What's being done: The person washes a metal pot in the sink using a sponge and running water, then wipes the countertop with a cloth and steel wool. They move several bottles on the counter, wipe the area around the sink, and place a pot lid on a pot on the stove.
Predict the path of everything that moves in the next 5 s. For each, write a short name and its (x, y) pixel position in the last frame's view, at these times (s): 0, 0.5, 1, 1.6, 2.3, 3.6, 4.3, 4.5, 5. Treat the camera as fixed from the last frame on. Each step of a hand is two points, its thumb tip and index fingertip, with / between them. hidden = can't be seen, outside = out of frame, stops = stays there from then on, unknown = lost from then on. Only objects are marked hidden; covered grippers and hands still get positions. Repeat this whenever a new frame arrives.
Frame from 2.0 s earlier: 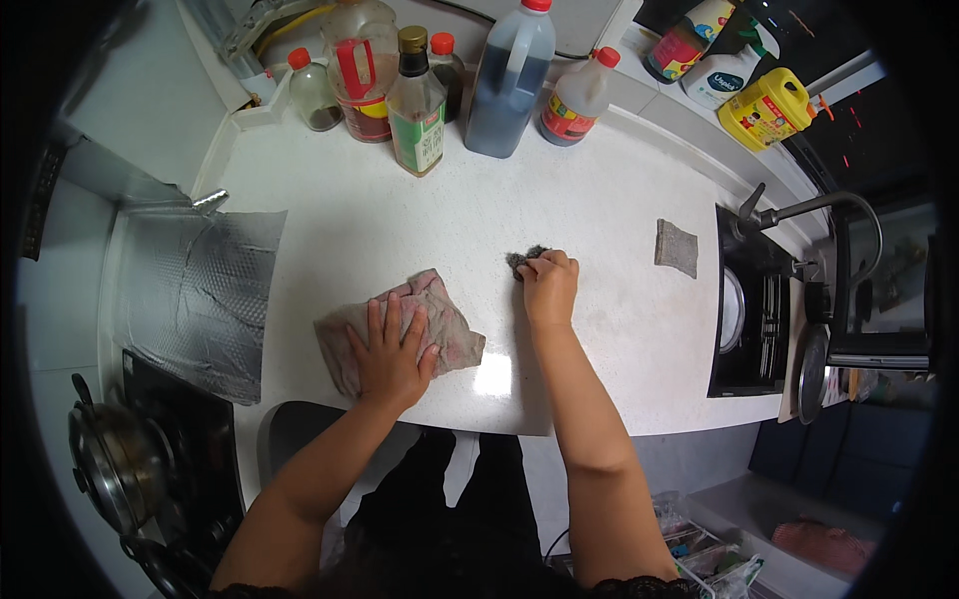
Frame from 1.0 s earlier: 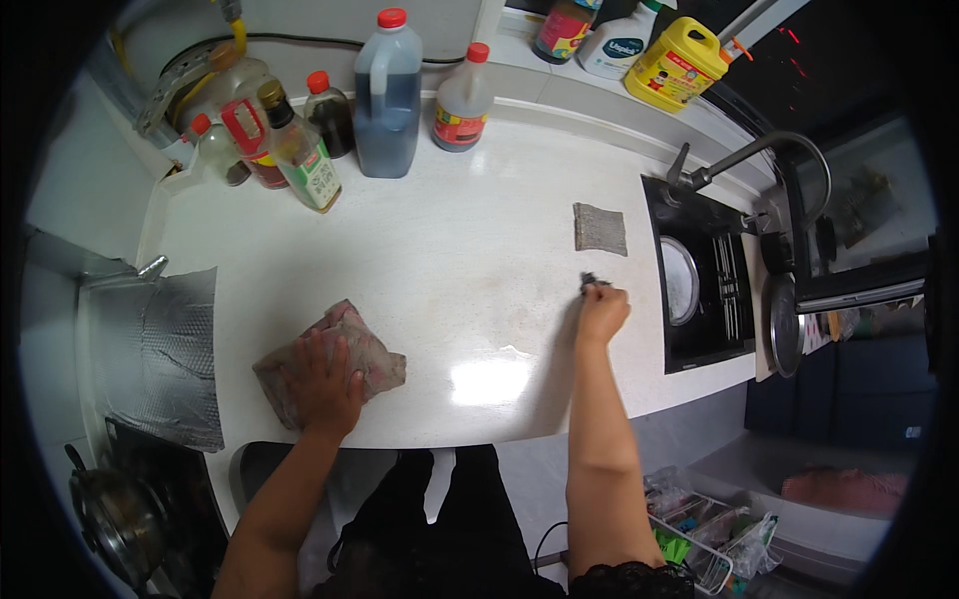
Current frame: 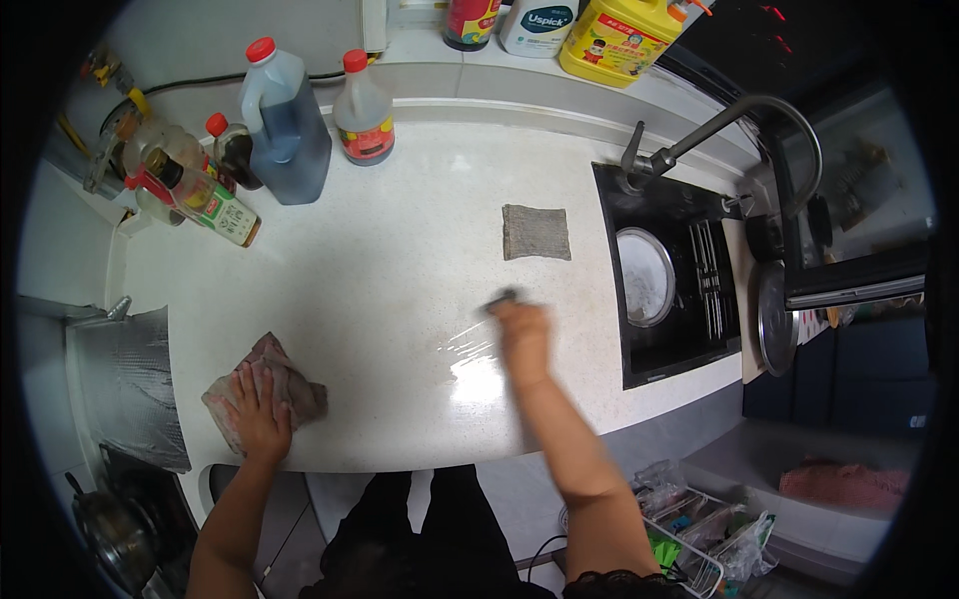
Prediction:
gray and pink cloth: (265, 392) (267, 392) (271, 389) (272, 390) (299, 356) (540, 337) (536, 291) (517, 387) (436, 409)
steel wool scrubber: (503, 301) (487, 309) (559, 335) (368, 345) (564, 352) (640, 354) (641, 341) (637, 334) (676, 386)
left hand: (280, 406)/(265, 372) (289, 408)/(271, 371) (297, 402)/(277, 368) (299, 402)/(280, 369) (335, 358)/(310, 324) (584, 382)/(588, 340) (570, 316)/(566, 281) (536, 424)/(549, 387) (477, 443)/(472, 401)
right hand: (510, 320)/(499, 319) (489, 326)/(478, 325) (543, 341)/(535, 347) (397, 332)/(390, 332) (567, 353)/(570, 347) (644, 353)/(645, 351) (648, 350)/(649, 347) (644, 342)/(642, 340) (686, 388)/(683, 385)

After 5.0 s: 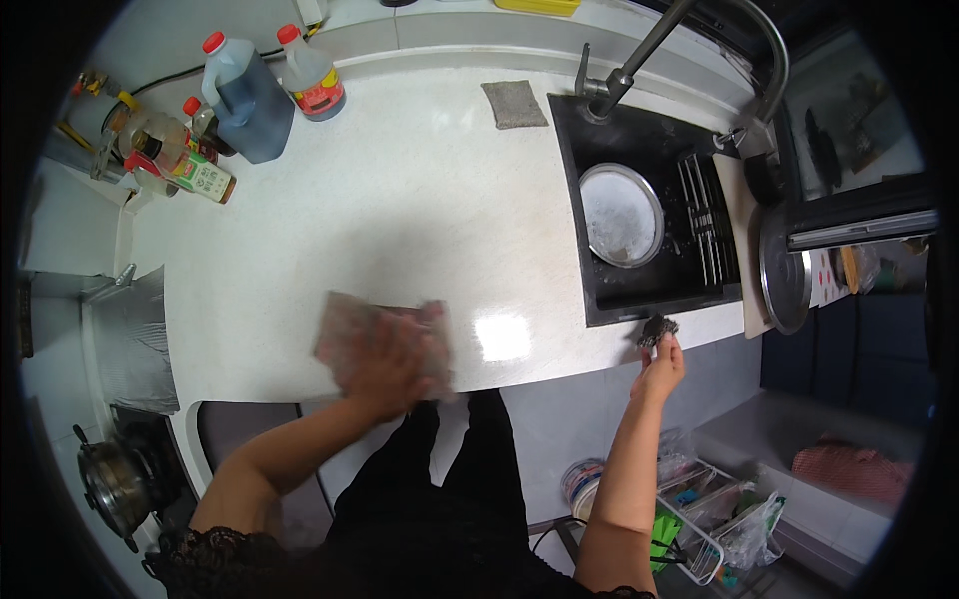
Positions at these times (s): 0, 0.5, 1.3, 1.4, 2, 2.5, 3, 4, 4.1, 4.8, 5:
gray and pink cloth: (384, 344) (512, 236) (380, 217) (385, 193) (391, 175) (400, 252) (404, 132) (407, 144) (407, 144) (391, 148) (405, 145)
steel wool scrubber: (656, 331) (663, 299) (533, 267) (510, 242) (503, 230) (502, 232) (495, 236) (503, 56) (506, 57) (384, 64) (476, 57)
left hand: (425, 382)/(420, 337) (551, 265)/(546, 223) (424, 223)/(409, 188) (426, 199)/(410, 166) (430, 179)/(418, 148) (436, 278)/(432, 241) (442, 137)/(433, 111) (444, 153)/(435, 125) (445, 151)/(436, 123) (442, 162)/(433, 129) (444, 154)/(434, 125)
right hand: (668, 333)/(665, 330) (671, 295)/(666, 292) (534, 286)/(536, 273) (514, 263)/(514, 249) (503, 248)/(504, 233) (500, 251)/(502, 235) (500, 250)/(499, 240) (498, 58)/(502, 60) (508, 58)/(512, 60) (392, 65)/(397, 69) (478, 56)/(482, 58)

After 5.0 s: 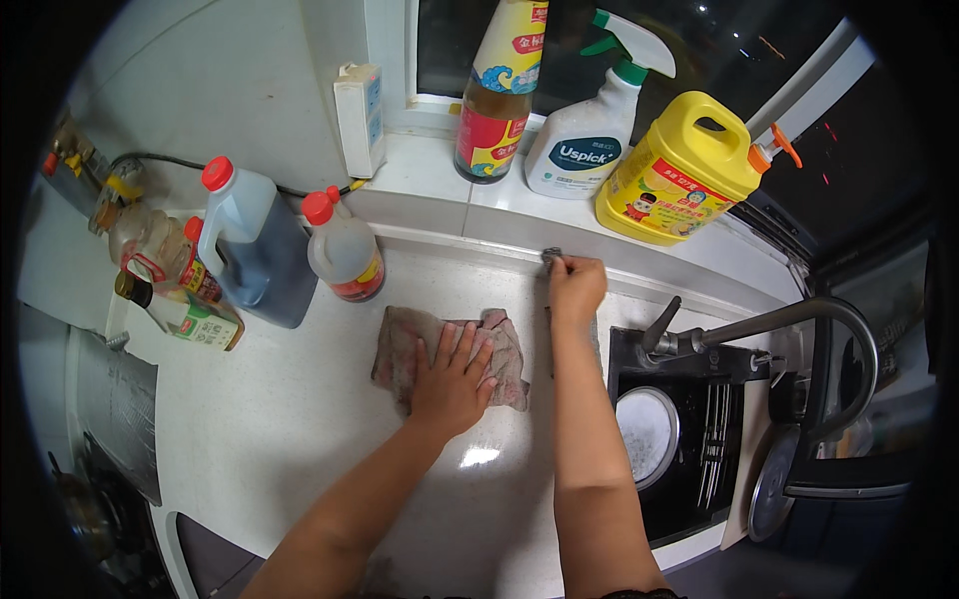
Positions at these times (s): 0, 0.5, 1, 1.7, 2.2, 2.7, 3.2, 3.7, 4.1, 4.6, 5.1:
gray and pink cloth: (448, 356) (442, 298) (590, 286) (528, 276) (467, 254) (512, 267) (583, 283) (587, 282) (462, 322) (448, 334) (447, 337)
steel wool scrubber: (553, 259) (578, 396) (560, 415) (559, 416) (561, 413) (569, 350) (588, 383) (574, 405) (595, 371) (549, 301) (547, 322)
square gray sponge pad: (574, 343) (574, 343) (574, 343) (574, 343) (574, 343) (566, 351) (584, 375) (576, 382) (579, 387) (563, 445) (563, 445)
left hand: (490, 380)/(486, 342) (459, 299)/(448, 272) (619, 295)/(622, 284) (562, 274)/(554, 268) (486, 261)/(486, 247) (537, 275)/(539, 264) (595, 291)/(598, 276) (593, 288)/(605, 275) (468, 334)/(467, 324) (462, 355)/(462, 326) (470, 353)/(469, 325)
right hand: (555, 260)/(559, 263) (572, 400)/(578, 395) (557, 422)/(565, 416) (554, 421)/(564, 415) (557, 417)/(565, 410) (567, 351)/(574, 346) (585, 387)/(591, 383) (572, 409)/(577, 403) (595, 368)/(600, 365) (552, 307)/(550, 299) (546, 334)/(540, 325)

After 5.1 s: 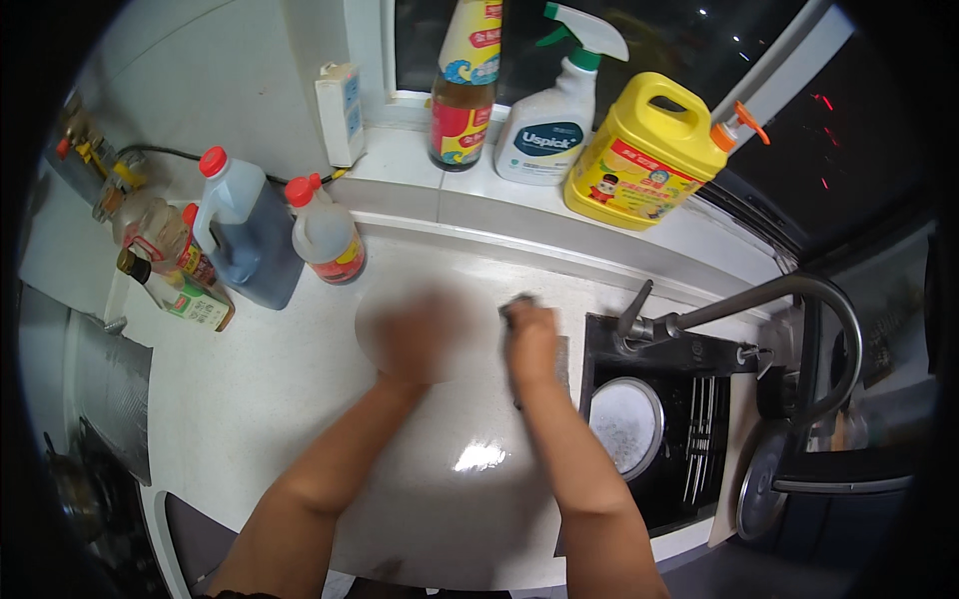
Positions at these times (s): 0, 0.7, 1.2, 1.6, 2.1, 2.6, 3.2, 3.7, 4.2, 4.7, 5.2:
gray and pink cloth: (420, 322) (562, 310) (422, 404) (404, 359) (339, 371) (383, 366) (344, 391) (408, 501) (371, 511) (369, 540) (366, 543)
steel wool scrubber: (518, 308) (579, 364) (544, 352) (497, 320) (450, 332) (491, 392) (494, 432) (538, 477) (458, 499) stops
left hand: (442, 339)/(440, 310) (577, 322)/(592, 305) (441, 422)/(443, 389) (432, 380)/(433, 344) (370, 380)/(354, 338) (414, 384)/(414, 349) (370, 399)/(370, 370) (423, 512)/(428, 494) (352, 514)/(365, 497) (352, 546)/(364, 523) (349, 546)/(365, 528)
right hand: (518, 320)/(512, 312) (581, 378)/(586, 364) (548, 353)/(548, 338) (506, 324)/(505, 309) (456, 339)/(454, 323) (496, 401)/(496, 384) (501, 442)/(500, 426) (541, 483)/(542, 468) (415, 546)/(412, 529) (398, 579)/(395, 572) (419, 584)/(420, 584)

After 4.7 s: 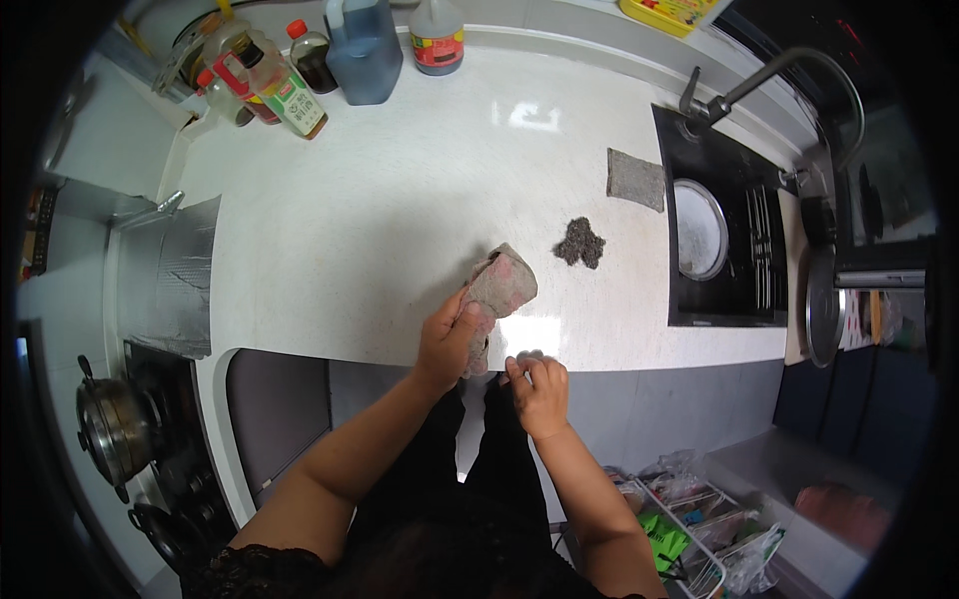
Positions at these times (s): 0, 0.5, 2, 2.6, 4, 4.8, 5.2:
gray and pink cloth: (491, 298) (484, 313) (639, 493) (614, 488) (516, 342) (392, 259) (377, 269)
steel wool scrubber: (578, 243) (578, 243) (578, 243) (578, 243) (578, 243) (478, 252) (481, 174)
left hand: (474, 305)/(483, 282) (466, 315)/(481, 298) (641, 488)/(639, 487) (616, 483)/(614, 484) (482, 323)/(520, 306) (361, 269)/(369, 243) (401, 293)/(394, 260)
right hand: (512, 375)/(511, 361) (537, 375)/(538, 372) (614, 514)/(610, 514) (598, 499)/(602, 497) (558, 374)/(571, 345) (497, 274)/(481, 262) (490, 189)/(484, 181)

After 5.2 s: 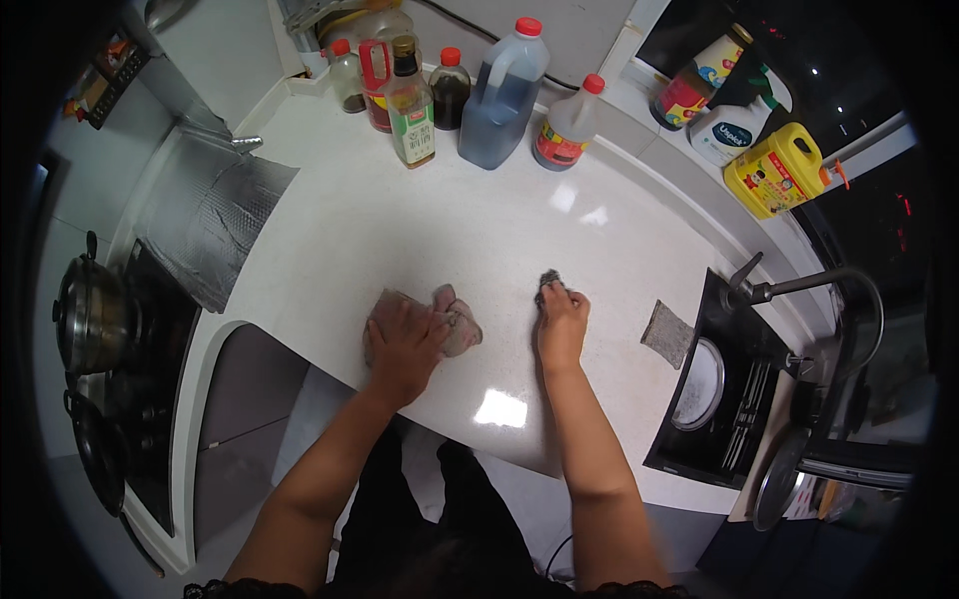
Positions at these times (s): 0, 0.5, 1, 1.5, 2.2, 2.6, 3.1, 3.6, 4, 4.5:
gray and pink cloth: (423, 325) (357, 285) (360, 284) (343, 297) (315, 299) stops
steel wool scrubber: (550, 285) (555, 298) (513, 293) (507, 272) (447, 284) (493, 283) (475, 298) (443, 322) (462, 306) (471, 302)
left hand: (435, 355)/(442, 325) (358, 303)/(356, 275) (365, 305)/(366, 278) (350, 320)/(354, 293) (323, 324)/(325, 295) (322, 317)/(324, 291) unknown
right hand: (550, 299)/(548, 290) (551, 304)/(556, 297) (512, 306)/(510, 302) (495, 287)/(493, 283) (451, 303)/(449, 313) (493, 301)/(491, 294) (475, 304)/(477, 299) (452, 338)/(444, 320) (473, 321)/(468, 295) (481, 319)/(475, 294)

